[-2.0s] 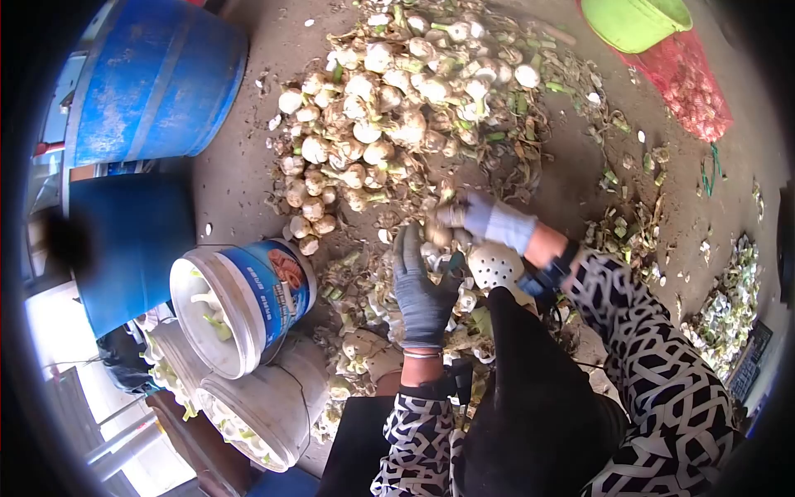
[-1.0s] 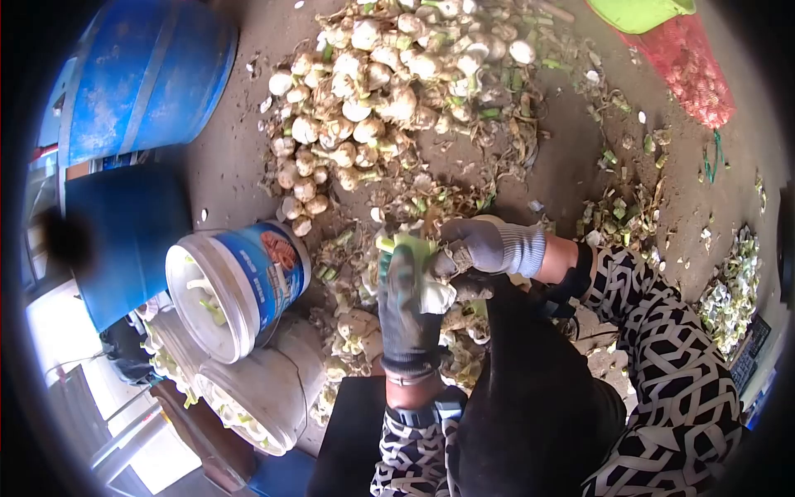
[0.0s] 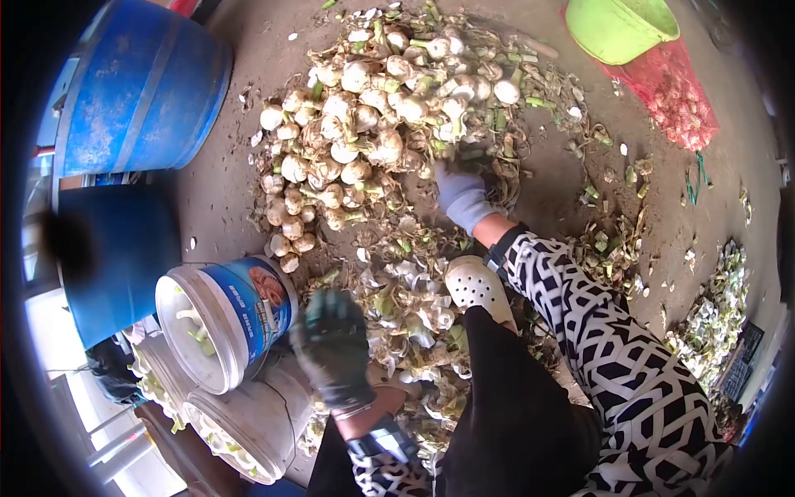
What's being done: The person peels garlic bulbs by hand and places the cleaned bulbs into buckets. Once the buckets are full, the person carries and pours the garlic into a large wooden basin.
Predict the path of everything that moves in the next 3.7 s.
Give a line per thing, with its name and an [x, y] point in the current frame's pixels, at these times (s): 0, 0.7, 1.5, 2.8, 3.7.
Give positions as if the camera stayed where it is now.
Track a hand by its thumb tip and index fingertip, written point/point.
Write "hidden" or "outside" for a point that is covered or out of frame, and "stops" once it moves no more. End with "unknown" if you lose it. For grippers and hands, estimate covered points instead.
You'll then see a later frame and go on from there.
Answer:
garlic bulb: hidden [406, 239] [411, 314] [348, 322] hidden
left hand: [295, 317]/[317, 295] [407, 292]/[377, 252] [409, 303]/[393, 284] [312, 317]/[334, 277] [387, 283]/[376, 261]
right hand: [444, 191]/[445, 171] [436, 243]/[431, 235] [435, 308]/[425, 310] [409, 322]/[412, 312] [435, 193]/[440, 196]

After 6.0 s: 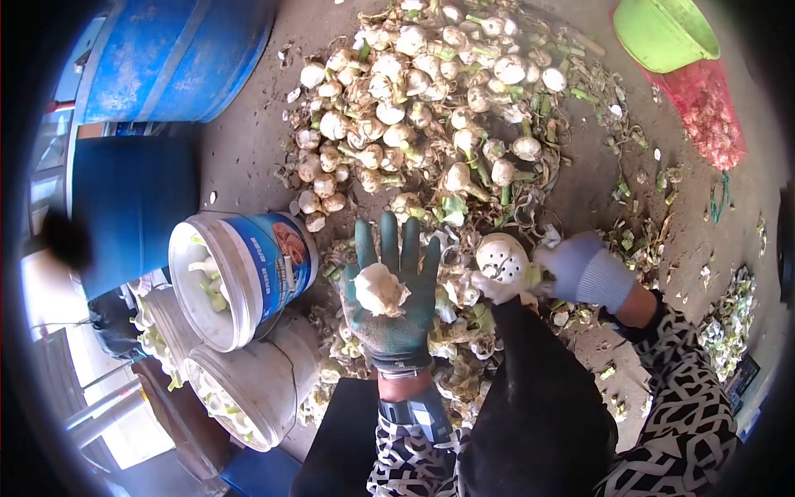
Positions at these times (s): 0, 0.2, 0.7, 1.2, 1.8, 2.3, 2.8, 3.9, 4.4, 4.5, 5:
garlic bulb: [379, 288] [403, 277] [270, 289] hidden hidden hidden hidden hidden hidden hidden hidden
garlic bulb: [457, 178] [457, 178] [457, 178] [442, 213] [431, 250] [430, 252] [417, 275] [351, 277] [349, 300] [359, 311] hidden
left hand: [345, 271]/[363, 223] [366, 259]/[388, 214] [248, 293]/[276, 249] [450, 256]/[426, 201] [462, 263]/[423, 229] [436, 254]/[411, 231] [413, 269]/[376, 239] [315, 282]/[325, 254] [323, 300]/[344, 277] [356, 300]/[349, 286] [212, 402]/[228, 368]
right hand: [534, 301]/[537, 281] [426, 285]/[425, 293] [515, 253]/[495, 238] [476, 224]/[468, 215] [459, 238]/[452, 232] [455, 245]/[447, 244] [448, 271]/[435, 273] [491, 305]/[462, 271] [439, 254]/[424, 248] [465, 278]/[453, 266] [517, 190]/[519, 170]

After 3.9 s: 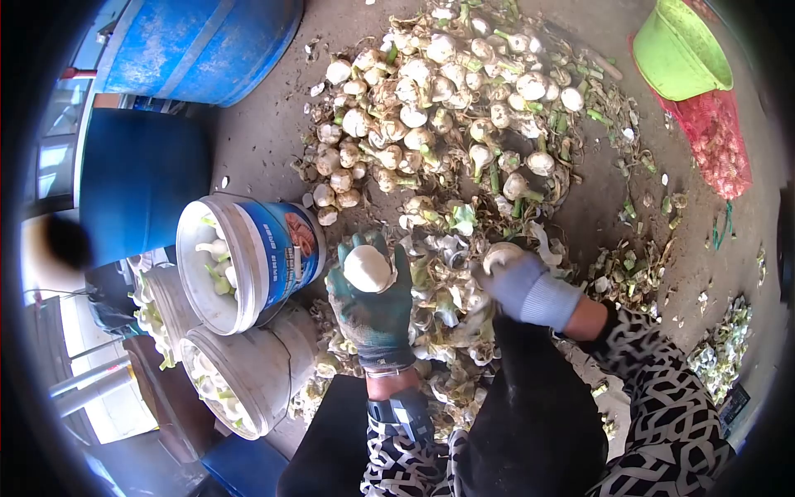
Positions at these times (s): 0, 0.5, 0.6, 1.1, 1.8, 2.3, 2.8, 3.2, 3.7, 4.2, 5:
garlic bulb: [368, 268] [363, 291] [370, 303] hidden hidden hidden hidden hidden hidden hidden hidden
garlic bulb: [515, 186] [515, 186] [515, 186] [515, 186] [471, 265] [450, 280] [435, 305] [387, 293] [335, 312] hidden hidden
left hand: [329, 271]/[341, 244] [335, 290]/[357, 269] [367, 293]/[360, 279] [208, 383]/[227, 351] [488, 278]/[453, 238] [429, 256]/[428, 240] [419, 291]/[426, 281] [337, 284]/[361, 264] [302, 302]/[309, 276] [247, 371]/[249, 340] [432, 293]/[393, 252]
right hand: [496, 310]/[471, 275] [454, 254]/[439, 248] [473, 282]/[462, 270] [528, 202]/[532, 183] [486, 251]/[483, 246] [477, 272]/[462, 276] [511, 267]/[491, 280] [516, 337]/[508, 312] [524, 318]/[508, 335] [426, 225]/[420, 202] [433, 257]/[425, 244]

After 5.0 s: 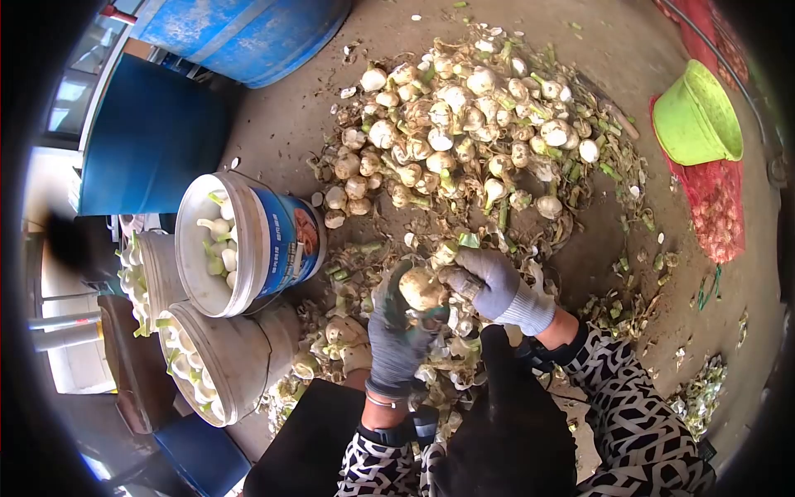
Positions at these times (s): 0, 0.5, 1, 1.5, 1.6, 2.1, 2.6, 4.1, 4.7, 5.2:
garlic bulb: [421, 288] [429, 303] [437, 311] [391, 305] [393, 309] [400, 318] [416, 315] [432, 301] [410, 310] [417, 331]
left hand: [443, 312]/[407, 267] [446, 303]/[422, 273] [441, 303]/[437, 280] [345, 291]/[376, 265] [351, 292]/[387, 267] [358, 324]/[393, 279] [379, 324]/[407, 282] [432, 307]/[423, 282] [371, 301]/[397, 265] [414, 318]/[416, 293]
right hand: [448, 278]/[442, 265] [473, 307]/[446, 305] [495, 303]/[458, 299] [495, 345]/[484, 320] [468, 316]/[457, 303] [423, 326]/[433, 314] [427, 331]/[445, 319] [441, 306]/[430, 311] [472, 326]/[477, 299] [451, 328]/[451, 331]

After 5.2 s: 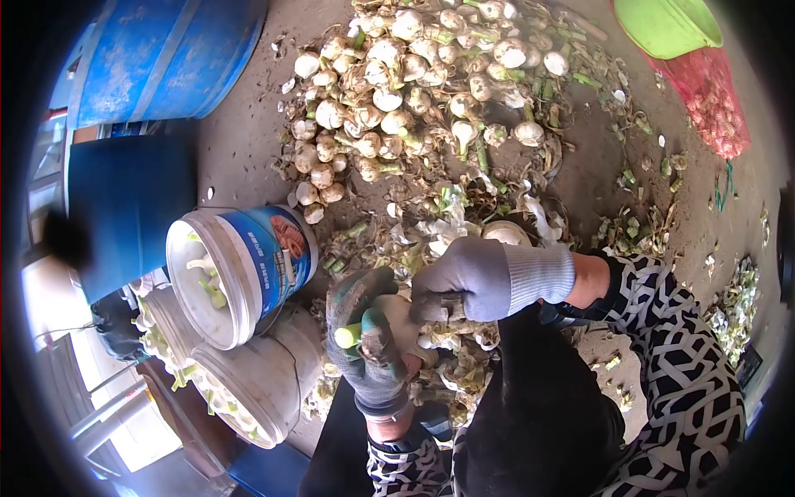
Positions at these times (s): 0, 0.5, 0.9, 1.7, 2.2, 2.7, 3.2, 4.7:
garlic bulb: [391, 323] [354, 318] [265, 372] hidden hidden hidden hidden hidden
garlic bulb: [463, 130] [463, 130] [463, 130] [430, 233] [420, 257] [415, 271] [349, 283] hidden
left hand: [373, 316]/[383, 280] [390, 284]/[363, 248] [250, 374]/[240, 360] [450, 244]/[399, 217] [419, 273]/[404, 244] [413, 273]/[416, 245] [318, 272]/[329, 246] [461, 262]/[405, 231]
right hand: [432, 308]/[433, 311] [428, 303]/[412, 289] [460, 288]/[430, 279] [439, 212]/[426, 208] [443, 246]/[433, 239] [430, 286]/[426, 295] [605, 311]/[556, 335] [427, 243]/[436, 229]

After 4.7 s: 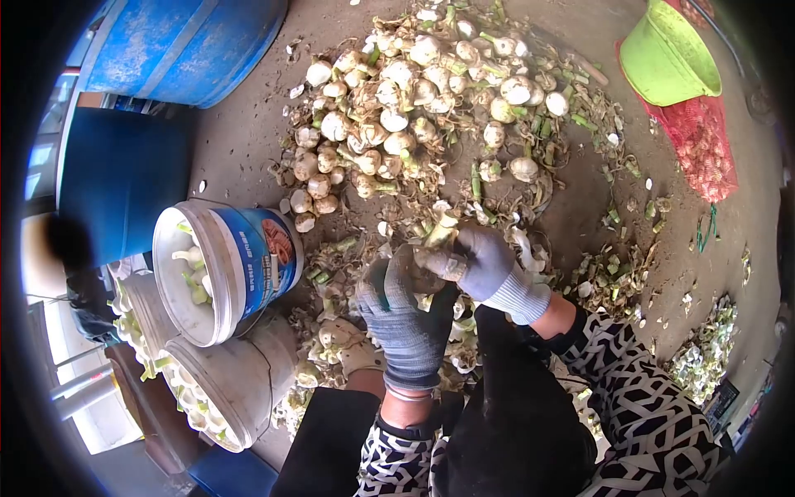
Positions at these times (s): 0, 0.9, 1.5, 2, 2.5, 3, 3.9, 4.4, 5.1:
garlic bulb: [426, 267] [427, 290] [415, 312] [408, 309] [409, 299] [344, 287] hidden hidden hidden
garlic bulb: [523, 169] [523, 169] [523, 169] [523, 169] [523, 169] [523, 169] [439, 256] [426, 274] [423, 301]
left hand: [453, 284]/[405, 249] [451, 299]/[405, 268] [400, 265]/[396, 253] [394, 301]/[392, 275] [388, 312]/[396, 268] [321, 290]/[337, 247] [478, 267]/[440, 226] [447, 290]/[432, 241] [448, 286]/[419, 251]
right hand: [425, 262]/[434, 250] [427, 275]/[428, 263] [454, 321]/[455, 338] [476, 258]/[474, 282] [431, 312]/[438, 291] [548, 251]/[531, 247] [491, 243]/[485, 216] [478, 260]/[470, 250] [464, 298]/[439, 291]

